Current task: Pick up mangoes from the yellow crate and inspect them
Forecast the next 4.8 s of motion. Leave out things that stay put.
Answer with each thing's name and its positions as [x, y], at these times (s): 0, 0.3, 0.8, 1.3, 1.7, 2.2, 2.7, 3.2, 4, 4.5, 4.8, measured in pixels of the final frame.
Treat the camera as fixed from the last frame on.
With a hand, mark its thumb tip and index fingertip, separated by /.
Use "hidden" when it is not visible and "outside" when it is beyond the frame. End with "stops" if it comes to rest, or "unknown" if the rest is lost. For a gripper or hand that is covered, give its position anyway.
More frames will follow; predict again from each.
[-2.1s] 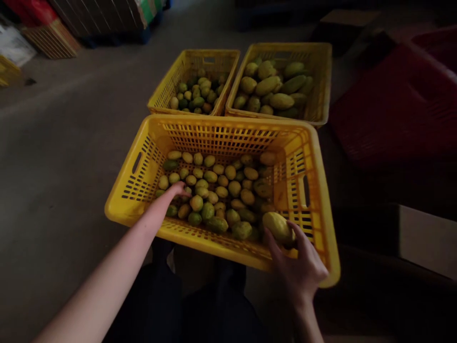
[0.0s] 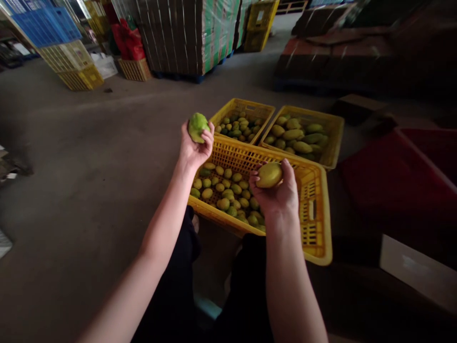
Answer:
yellow mango: [268, 175] [270, 181] [278, 177] [277, 180] [262, 176] [277, 155] [258, 162] [240, 169] [235, 160] [229, 166] [235, 169]
green mango: [198, 128] [210, 143] [244, 165] [248, 169] [236, 161] [256, 171] [257, 166] [271, 175] [253, 169] [258, 171] [265, 174]
left hand: [191, 117]/[207, 117] [205, 132]/[222, 134] [234, 144]/[242, 151] [241, 149]/[246, 154] [231, 146]/[236, 148] [254, 153]/[267, 153] unknown
right hand: [285, 155]/[270, 163] [283, 157]/[268, 166] [312, 156]/[281, 162] [305, 160]/[277, 165] [272, 156]/[265, 164] [262, 155]/[263, 150] [240, 162]/[258, 154] [252, 166]/[264, 159] [261, 158]/[258, 163] [270, 157]/[262, 159] [273, 158]/[269, 158]

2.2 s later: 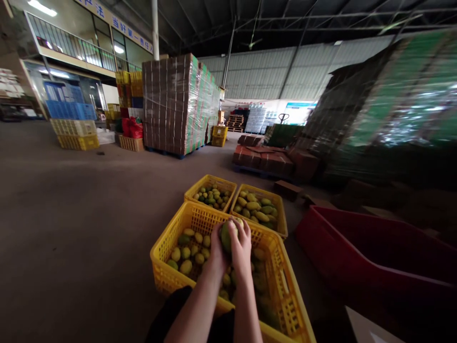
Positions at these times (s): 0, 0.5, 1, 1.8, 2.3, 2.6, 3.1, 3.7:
yellow mango: [238, 224] [227, 229] [215, 234] [211, 226] [206, 231] [211, 233] [210, 232] [210, 226]
green mango: [226, 236] [227, 232] [235, 238] [225, 235] [228, 236] [233, 239] [236, 237] [238, 232]
right hand: [229, 223]/[229, 219] [215, 227]/[227, 223] [223, 231]/[230, 227] [229, 226]/[228, 230] [235, 225]/[230, 226] [237, 226]/[234, 226] [243, 230]/[241, 226] [247, 228]/[238, 224]

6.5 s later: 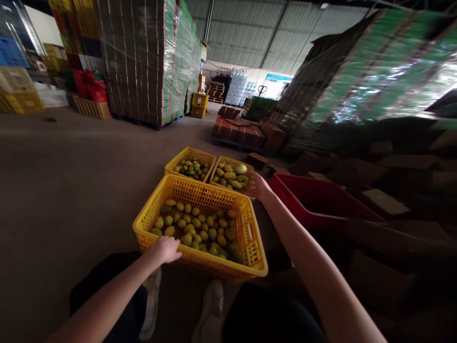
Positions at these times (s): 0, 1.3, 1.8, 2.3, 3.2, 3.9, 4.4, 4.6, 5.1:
large green mango: hidden [228, 237] [239, 249] [231, 249] [250, 185] [224, 200] [228, 204] [229, 206] [217, 208]
large yellow mango: hidden hidden hidden hidden [223, 176] [196, 194] [194, 198] stops
left hand: [180, 253]/[175, 248] [164, 226]/[162, 231] [168, 236]/[166, 236] unknown
right hand: [244, 173]/[239, 178] [222, 232]/[226, 233] [234, 242]/[236, 242] [224, 246]/[230, 242] [248, 182]/[248, 173] [235, 190]/[226, 187] [237, 194]/[230, 192] [238, 195]/[230, 193] [223, 193]/[217, 195]

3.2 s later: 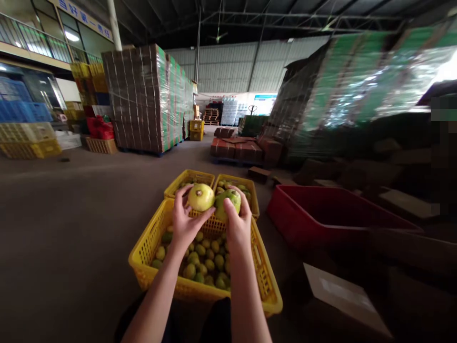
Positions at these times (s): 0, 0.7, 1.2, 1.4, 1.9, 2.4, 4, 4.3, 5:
large green mango: [227, 204] [212, 222] [219, 225] [220, 228] [207, 231] [205, 223] [204, 221] [199, 224] [202, 219]
large yellow mango: [201, 197] [184, 218] [181, 222] [180, 224] [182, 224] [182, 219] [188, 228] [182, 223] [174, 221]
left hand: [212, 209]/[193, 190] [176, 206]/[185, 203] [177, 207]/[181, 210] [177, 208]/[182, 211] [177, 209]/[182, 209] [175, 212]/[180, 209] [177, 216]/[182, 214] [175, 216]/[182, 212] [165, 214]/[173, 210]
right hand: [223, 201]/[226, 192] [221, 210]/[213, 208] [226, 214]/[219, 213] [227, 215]/[219, 214] [212, 215]/[206, 217] [208, 213]/[205, 216] [212, 208]/[207, 211] [202, 209]/[200, 215] [209, 208]/[204, 210]

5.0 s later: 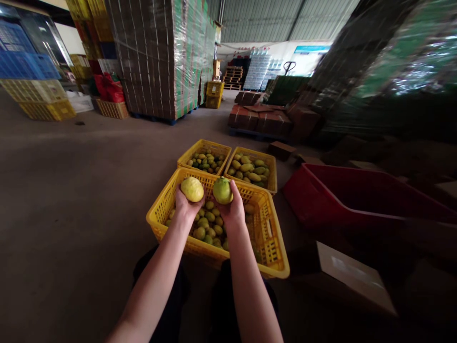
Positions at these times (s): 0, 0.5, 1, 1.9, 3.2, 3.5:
large green mango: [222, 191] [230, 197] [228, 192] [229, 190] [232, 201] [231, 188]
large yellow mango: [191, 190] [207, 194] [205, 189] [205, 184] [201, 192] [203, 184]
left hand: [182, 182]/[191, 179] [196, 178]/[207, 182] [190, 177]/[201, 172] [195, 178]/[205, 175] [192, 175]/[202, 176] [194, 178]/[202, 169]
right hand: [230, 179]/[224, 181] [246, 184]/[231, 185] [244, 184]/[232, 183] [238, 182]/[231, 184] [239, 185]/[230, 187] [241, 185]/[234, 178]

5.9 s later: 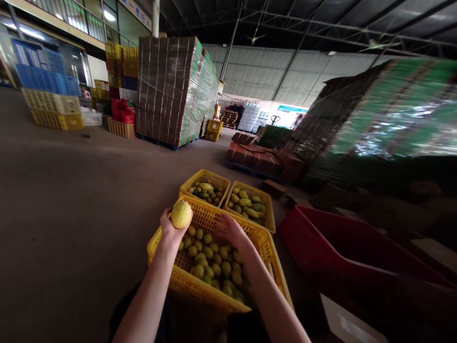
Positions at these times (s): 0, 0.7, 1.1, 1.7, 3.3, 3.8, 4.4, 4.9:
large yellow mango: [181, 214] [205, 256] [254, 199] hidden hidden hidden hidden hidden
round green mango: hidden hidden hidden hidden [219, 211] [205, 217] [211, 218] [220, 219]
oblong yellow mango: hidden hidden hidden hidden hidden hidden [224, 245] [276, 233]
left hand: [174, 208]/[180, 200] [204, 242]/[203, 239] [242, 193]/[241, 197] [195, 249]/[190, 247] [216, 201]/[226, 202] [200, 206]/[208, 206] [204, 208]/[212, 208] [215, 208]/[223, 205]
right hand: [222, 213]/[220, 213] [250, 236]/[250, 234] [271, 237]/[273, 236] [288, 247]/[287, 243] unknown

